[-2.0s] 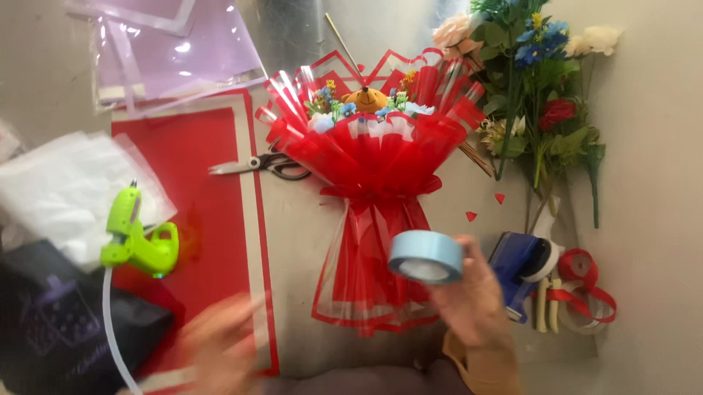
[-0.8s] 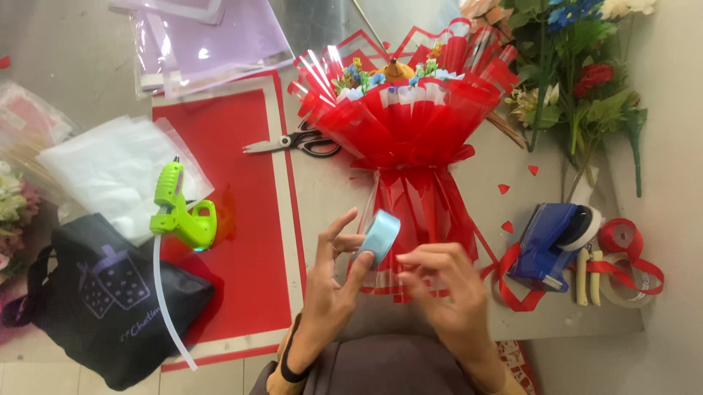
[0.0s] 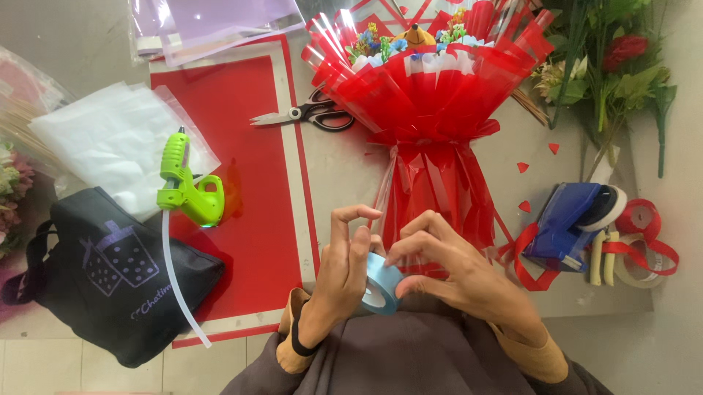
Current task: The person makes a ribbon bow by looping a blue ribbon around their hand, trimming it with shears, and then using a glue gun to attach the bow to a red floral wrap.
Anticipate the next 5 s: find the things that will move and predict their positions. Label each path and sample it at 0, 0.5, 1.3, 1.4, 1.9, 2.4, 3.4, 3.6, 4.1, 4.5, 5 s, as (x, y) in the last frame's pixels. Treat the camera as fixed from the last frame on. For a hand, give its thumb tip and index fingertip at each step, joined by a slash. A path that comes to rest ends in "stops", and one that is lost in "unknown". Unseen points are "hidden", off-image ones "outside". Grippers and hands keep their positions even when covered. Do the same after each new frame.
light blue ribbon roll: (380, 284) (377, 295) (367, 309) (365, 308) (307, 239) (321, 234) (349, 201) (346, 175) (282, 152) (271, 158) (283, 186)
light blue ribbon bow: hidden hidden hidden hidden hidden hidden (307, 245) (336, 242) (269, 324) (307, 305) (251, 334)
left hand: (363, 228)/(376, 218) (366, 238)/(378, 220) (360, 252)/(377, 236) (363, 254)/(378, 237) (262, 217)/(286, 204) (287, 221)/(309, 208) (268, 237)/(298, 219) (285, 253)/(311, 241) (219, 312)/(244, 320) (239, 352)/(245, 388) (148, 381)/(129, 377)
right hand: (397, 295)/(394, 276) (388, 307)/(391, 292) (381, 315)/(381, 313) (383, 320)/(383, 315) (526, 163)/(532, 163) (534, 167)/(537, 164) (338, 214)/(348, 181) (354, 203)/(371, 166) (376, 212)/(371, 218) (311, 252)/(309, 256) (353, 283)/(342, 280)

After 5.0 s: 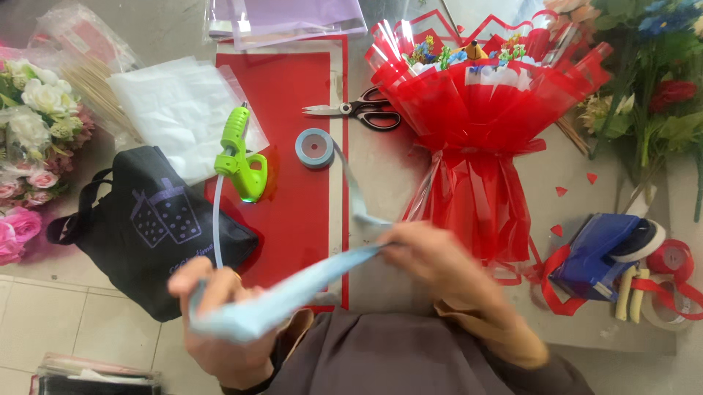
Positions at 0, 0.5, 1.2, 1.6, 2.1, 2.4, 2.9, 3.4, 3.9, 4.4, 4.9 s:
light blue ribbon bow: (291, 293) (432, 233) (408, 206) (418, 219) (366, 216) (366, 212) (385, 174) (381, 180) (402, 205) (373, 166) (375, 178)
left hand: (200, 313)/(185, 307) (385, 255)/(384, 195) (377, 251)/(345, 196) (314, 217)/(340, 245) (361, 225)/(378, 222) (359, 211)/(380, 204) (358, 186)/(381, 190) (371, 196)/(372, 180) (380, 194)/(401, 198) (372, 187)/(369, 169) (369, 195)/(356, 172)
right hand: (387, 266)/(377, 262) (457, 235)/(453, 231) (482, 181)/(479, 178) (489, 237)/(494, 188) (396, 222)/(386, 222) (393, 233)/(384, 223) (397, 203)/(400, 198) (399, 213)/(409, 194) (389, 215)/(390, 201) (371, 224)/(384, 191) (385, 214)/(383, 205)

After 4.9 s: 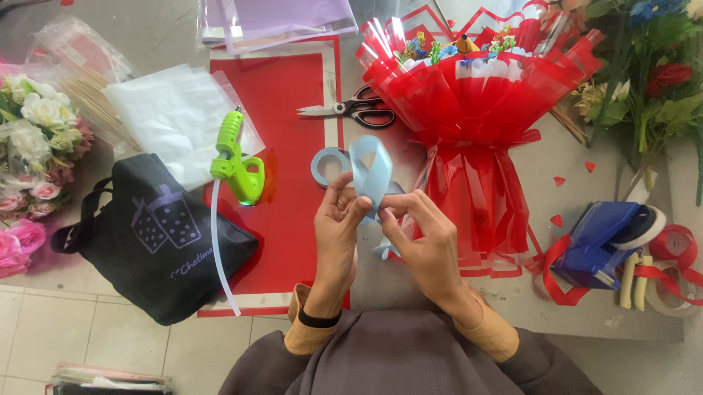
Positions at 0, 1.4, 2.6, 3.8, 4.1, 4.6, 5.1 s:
light blue ribbon bow: (371, 178) (299, 180) (395, 195) (359, 164) (442, 168) (437, 199) (404, 205)
left hand: (366, 195)/(353, 173) (283, 177)/(278, 167) (389, 229)/(380, 210) (361, 186)/(354, 179) (403, 192)/(391, 177) (406, 198)/(406, 191) (404, 213)/(396, 207)
right hand: (382, 214)/(380, 204) (395, 245)/(393, 229) (393, 212)/(384, 203) (362, 248)/(364, 237) (361, 264)/(353, 251) (415, 195)/(412, 165) (403, 175)/(407, 176)

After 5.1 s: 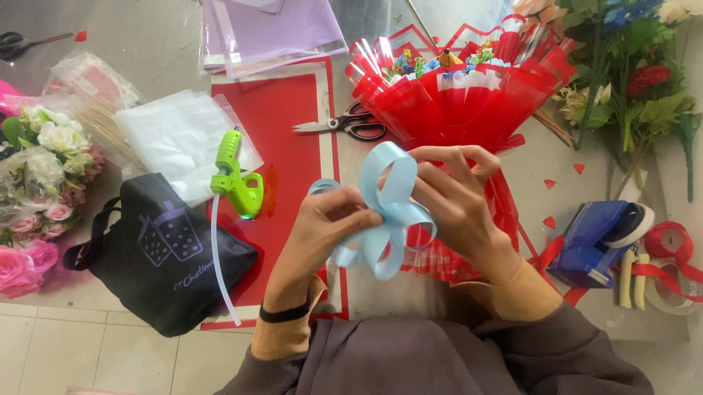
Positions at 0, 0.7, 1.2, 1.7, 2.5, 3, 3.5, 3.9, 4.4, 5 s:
light blue ribbon bow: (390, 208) (378, 213) (359, 190) (331, 179) (357, 193) (364, 193) (369, 198) (374, 198) (369, 191) (318, 124)
left hand: (390, 215)/(383, 210) (377, 223)/(372, 217) (321, 200)/(305, 200) (295, 180)/(298, 201) (347, 202)/(339, 192) (357, 203)/(337, 185) (375, 225)/(362, 195) (376, 210)/(370, 216) (360, 198)/(356, 198) (301, 141)/(297, 140)
right hand: (389, 181)/(391, 181) (382, 191)/(386, 200) (416, 172)/(412, 186) (341, 233)/(341, 182) (362, 220)/(360, 200) (370, 212)/(370, 200) (375, 211)/(373, 193) (381, 198)/(385, 175) (373, 206)/(369, 190) (368, 277)/(380, 271)

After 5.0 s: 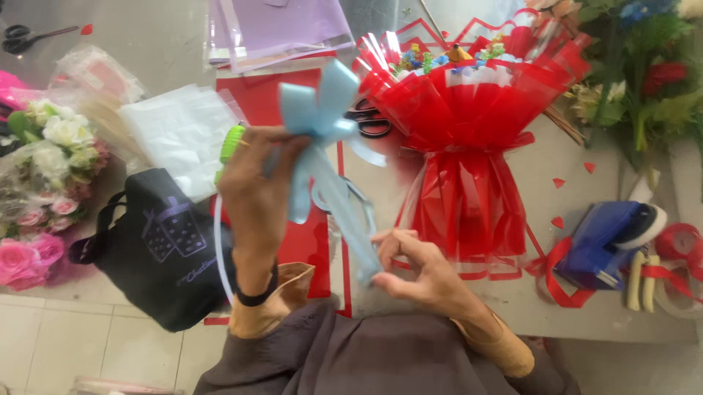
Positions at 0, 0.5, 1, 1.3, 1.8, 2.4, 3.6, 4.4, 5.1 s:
light blue ribbon bow: (321, 123) (285, 139) (276, 109) (285, 91) (286, 87) (394, 87) (381, 67) (421, 76) (406, 93)
black and white handled shears: (365, 117) (365, 117) (396, 114) (419, 112) (467, 108) (412, 188) (396, 215) (380, 219) (371, 229)
left hand: (303, 141)/(299, 140) (269, 144)/(253, 151) (234, 111)/(235, 120) (259, 101)/(256, 101) (262, 93)/(259, 97) (374, 86)/(361, 82) (357, 67)/(348, 66) (400, 92)/(388, 78) (385, 111)/(374, 95)
right hand: (370, 279)/(382, 272) (412, 256)/(411, 250) (362, 124)/(364, 119) (358, 135)/(371, 123) (472, 174)/(452, 153) (431, 218)/(456, 167) (415, 228)/(430, 203) (401, 220)/(412, 203) (375, 275)/(405, 220)

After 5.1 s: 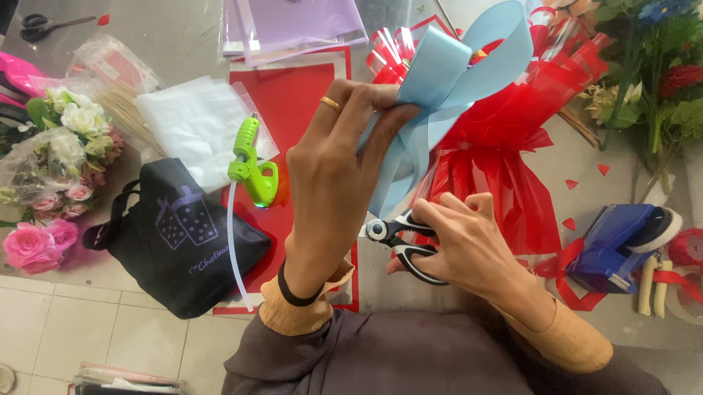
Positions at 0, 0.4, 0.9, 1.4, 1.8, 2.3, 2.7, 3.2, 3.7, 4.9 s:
light blue ribbon bow: (431, 99) (415, 100) (382, 96) (354, 130) (367, 153) (397, 177) (398, 180) (398, 187) (397, 190) (405, 192)
black and white handled shears: (384, 232) (383, 238) (379, 248) (345, 241) (354, 242) stops
left hand: (408, 115)/(398, 99) (395, 115)/(385, 103) (367, 111)/(352, 100) (344, 128)/(340, 131) (364, 158)/(359, 164) (388, 177)/(384, 180) (389, 190)/(392, 175) (387, 193)/(388, 176) (382, 193)/(387, 184) (393, 201)/(398, 191)
right hand: (387, 277)/(418, 223) (385, 287)/(418, 234) (390, 276)/(410, 249) (361, 265)/(360, 244) (386, 197)/(395, 186) (398, 192)/(395, 185) (403, 191)/(398, 183) (408, 195)/(403, 188) (411, 198)/(406, 187) (409, 199)/(402, 195)

